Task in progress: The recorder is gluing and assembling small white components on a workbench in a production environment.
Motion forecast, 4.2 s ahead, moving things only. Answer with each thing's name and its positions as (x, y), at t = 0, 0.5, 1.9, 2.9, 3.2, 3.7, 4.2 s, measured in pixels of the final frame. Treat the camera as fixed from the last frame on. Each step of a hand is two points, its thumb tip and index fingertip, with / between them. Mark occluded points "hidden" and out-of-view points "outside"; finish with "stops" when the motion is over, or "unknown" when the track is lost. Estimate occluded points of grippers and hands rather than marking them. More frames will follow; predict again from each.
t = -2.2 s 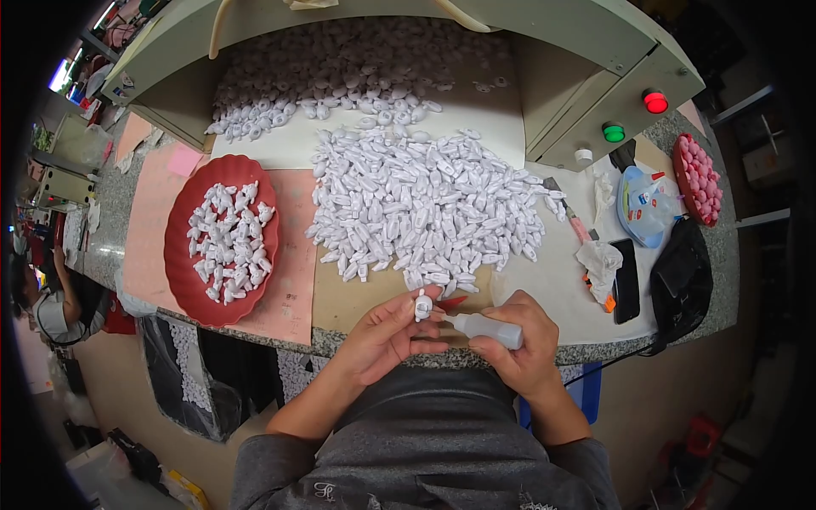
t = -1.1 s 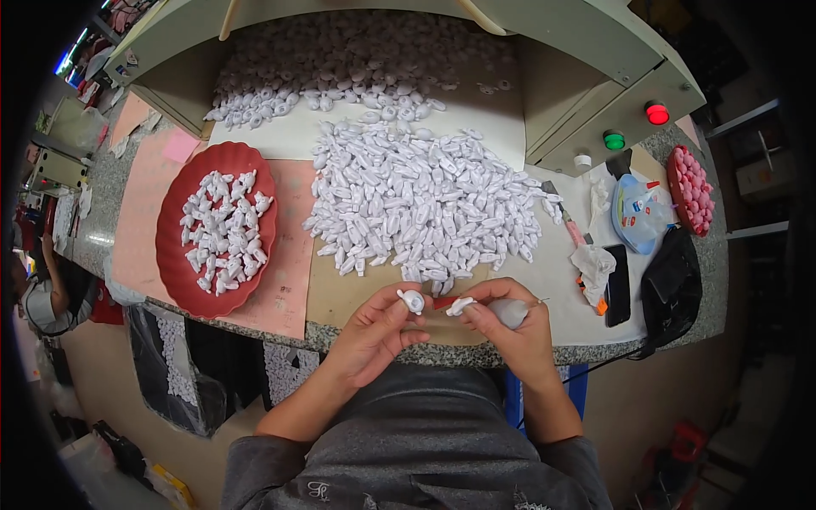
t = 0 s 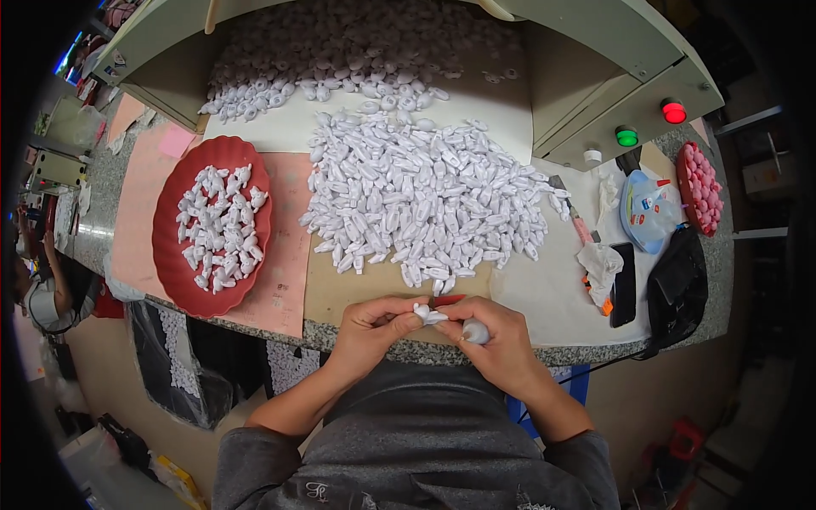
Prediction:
translucent glue bottle: (476, 331) (478, 321) (482, 316) (492, 327) (481, 327) stops
round white plastic part: (422, 311) (422, 305) (433, 288) hidden hidden hidden hidden
elongated white plastic part: (436, 317) (436, 311) (449, 295) hidden hidden hidden hidden
left hand: (414, 320)/(420, 303) (402, 313)/(408, 292) (433, 297)/(442, 269) (384, 300)/(407, 283) stops
right hand: (445, 327)/(447, 312) (446, 322)/(446, 306) (456, 324)/(473, 304) (473, 340)/(496, 311) (461, 340)/(485, 311) (459, 340)/(481, 312) (462, 343)/(484, 318)

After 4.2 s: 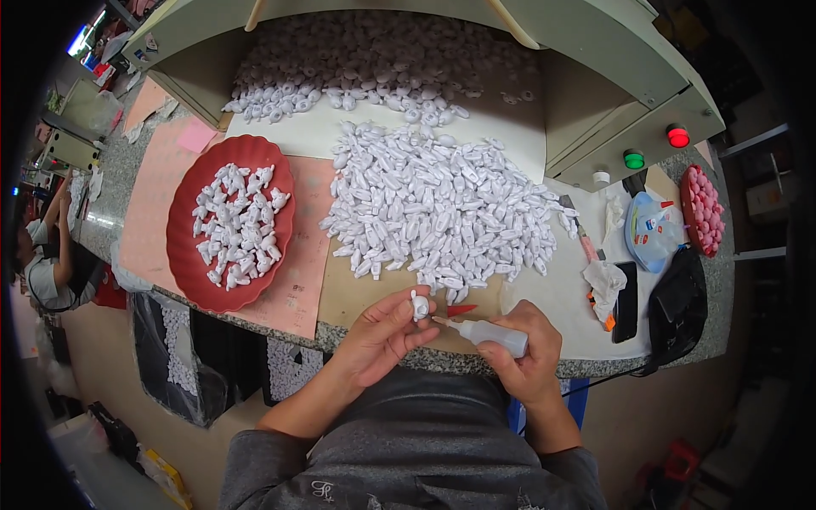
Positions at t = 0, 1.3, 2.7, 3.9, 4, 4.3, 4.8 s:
translucent glue bottle: (495, 335) (498, 305) (491, 334) (481, 349) (481, 349) (478, 347) (497, 320)
round white plastic part: hidden (397, 299) (431, 310) (427, 325) (427, 325) (424, 320) (427, 314)
elongated white plastic part: hidden hidden (449, 317) (442, 332) (442, 330) (439, 327) (440, 307)
right hand: (475, 347)/(497, 324) (490, 301)/(491, 286) (459, 329)/(464, 316) (452, 343)/(455, 327) (452, 343)/(455, 327) (450, 340)/(453, 325) (461, 316)/(463, 304)

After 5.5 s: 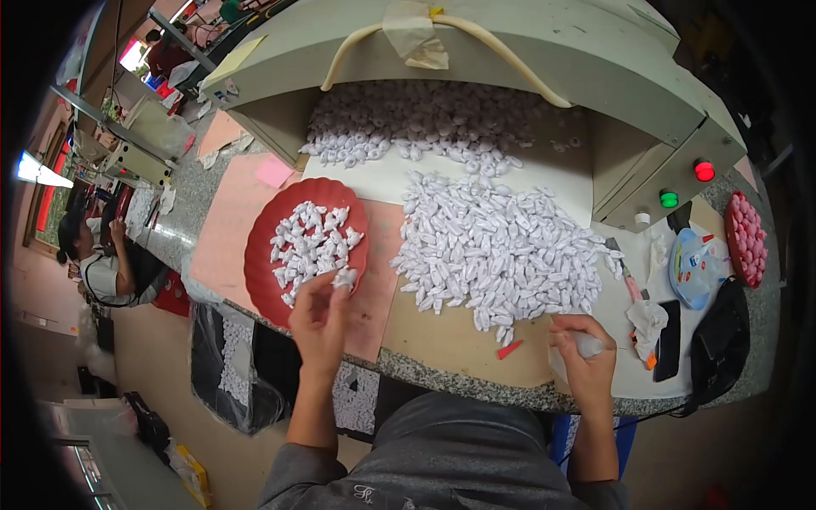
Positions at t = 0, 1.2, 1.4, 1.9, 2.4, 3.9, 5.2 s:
translucent glue bottle: (585, 346) (570, 350) (554, 360) (543, 371) (536, 369) (531, 347) (525, 377)
round white plastic part: hidden (472, 307) (462, 329) (472, 343) (472, 344) (426, 328) (474, 358)
left hand: (341, 290)/(336, 279) (469, 306)/(485, 279) (450, 326)/(470, 308) (456, 337)/(475, 325) (455, 336)/(476, 328) (408, 328)/(430, 311) (467, 366)/(477, 348)
right hand: (556, 333)/(556, 323) (563, 357)/(568, 340) (553, 367)/(555, 349) (523, 382)/(548, 356) (515, 380)/(540, 354) (512, 347)/(525, 332) (500, 376)/(501, 361)

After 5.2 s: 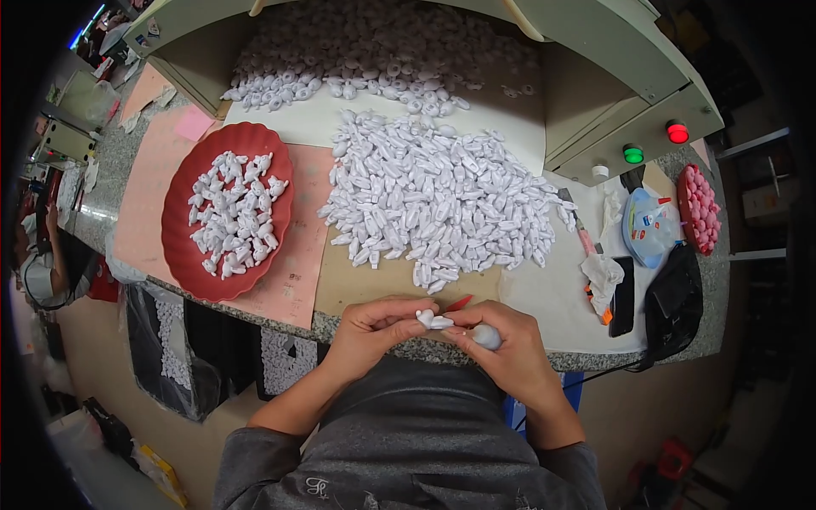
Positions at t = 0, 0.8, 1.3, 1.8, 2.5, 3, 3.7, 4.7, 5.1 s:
translucent glue bottle: (485, 337) (471, 332) (470, 331) (497, 312) (554, 308) (550, 310) (513, 304) (506, 329) (495, 325)
round white plastic part: (425, 316) (417, 311) (421, 310) (405, 299) hidden hidden hidden hidden hidden
elongated white plastic part: (441, 323) (431, 317) (434, 317) (414, 289) hidden hidden hidden hidden hidden
round white plastic part: hidden hidden hidden hidden hidden hidden (415, 276) (416, 301) (416, 303)
left hand: (417, 326)/(427, 305) (408, 317)/(418, 301) (412, 314)/(423, 303) (384, 290)/(407, 286) (414, 124)/(421, 116) (438, 121)/(443, 101) (408, 279)/(426, 254) (398, 300)/(422, 286) (397, 296)/(422, 288)
right hand: (456, 337)/(457, 320) (445, 329)/(448, 314) (444, 331)/(448, 316) (467, 311)/(464, 297) (536, 296)/(531, 277) (528, 303)/(540, 281) (505, 307)/(510, 298) (491, 337)/(507, 316) (477, 335)/(496, 314)

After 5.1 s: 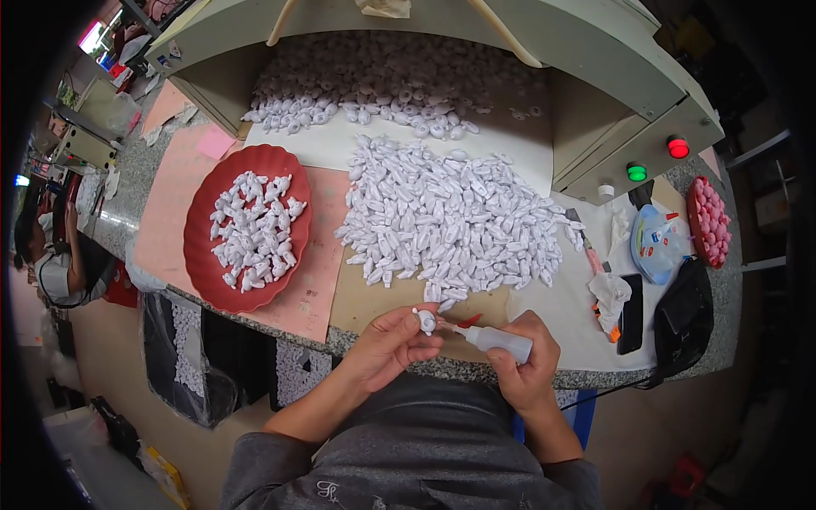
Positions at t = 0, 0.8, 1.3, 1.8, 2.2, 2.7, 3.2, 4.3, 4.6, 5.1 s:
translucent glue bottle: (500, 342) (496, 343) (498, 345) (497, 344) (535, 309) (504, 321) (512, 318) (501, 341) (496, 351) (493, 354)
round white plastic part: (426, 320) (426, 321) (426, 319) (427, 321) (391, 305) (389, 310) (423, 321) (450, 334) stops
left hand: (408, 314)/(432, 306) (409, 316)/(433, 305) (409, 314)/(432, 304) (411, 314)/(437, 308) (373, 304)/(396, 286) (370, 307)/(389, 287) (406, 323)/(427, 307) (442, 341)/(451, 324) (442, 344)/(451, 327) (439, 343)/(448, 329)
right hand: (482, 351)/(501, 332) (477, 353)/(496, 333) (479, 355)/(500, 335) (476, 355)/(498, 333) (520, 310)/(533, 299) (502, 327)/(500, 305) (499, 324)/(504, 306) (471, 348)/(476, 335) (470, 352)/(476, 344) (468, 355)/(472, 342)

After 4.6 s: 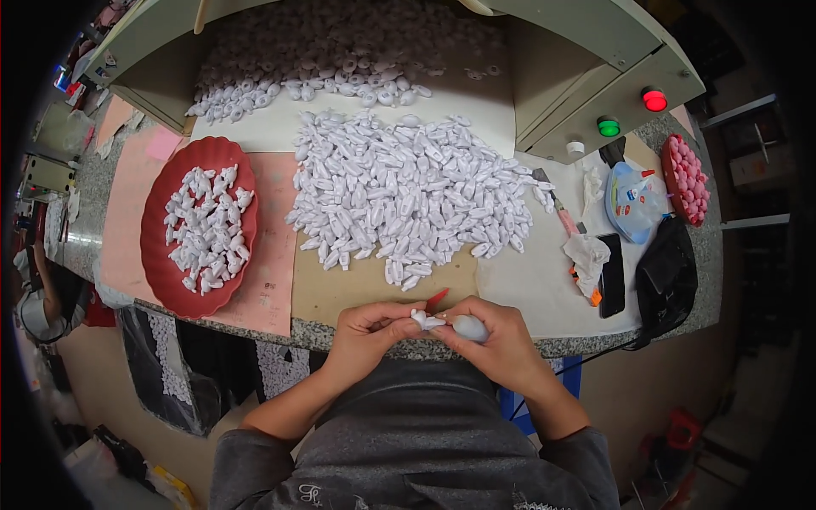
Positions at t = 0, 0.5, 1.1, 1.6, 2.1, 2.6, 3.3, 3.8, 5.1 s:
translucent glue bottle: (469, 328) (466, 331) (434, 336) (493, 310) (527, 303) (537, 309) (486, 317) (481, 321) (473, 320)
round white plastic part: (420, 316) (416, 315) (385, 318) (406, 302) (237, 250) hidden hidden hidden hidden
elongated white plastic part: (433, 323) (430, 323) (402, 327) (410, 312) (246, 241) hidden hidden hidden hidden
round white plastic part: hidden hidden hidden hidden hidden hidden (387, 274) (394, 292) (396, 293)
left hand: (411, 325)/(419, 306) (408, 324)/(416, 308) (377, 322)/(385, 312) (389, 303)/(411, 295) (240, 263)/(232, 247) (400, 104)/(394, 95) (372, 275)/(393, 257) (378, 293)/(400, 280) (381, 296)/(407, 278)
right hand: (442, 332)/(447, 322) (440, 335)/(443, 320) (425, 348)/(427, 323) (461, 315)/(458, 307) (503, 302)/(490, 295) (511, 306)/(504, 300) (468, 333)/(475, 308) (454, 337)/(484, 305) (455, 330)/(474, 306)

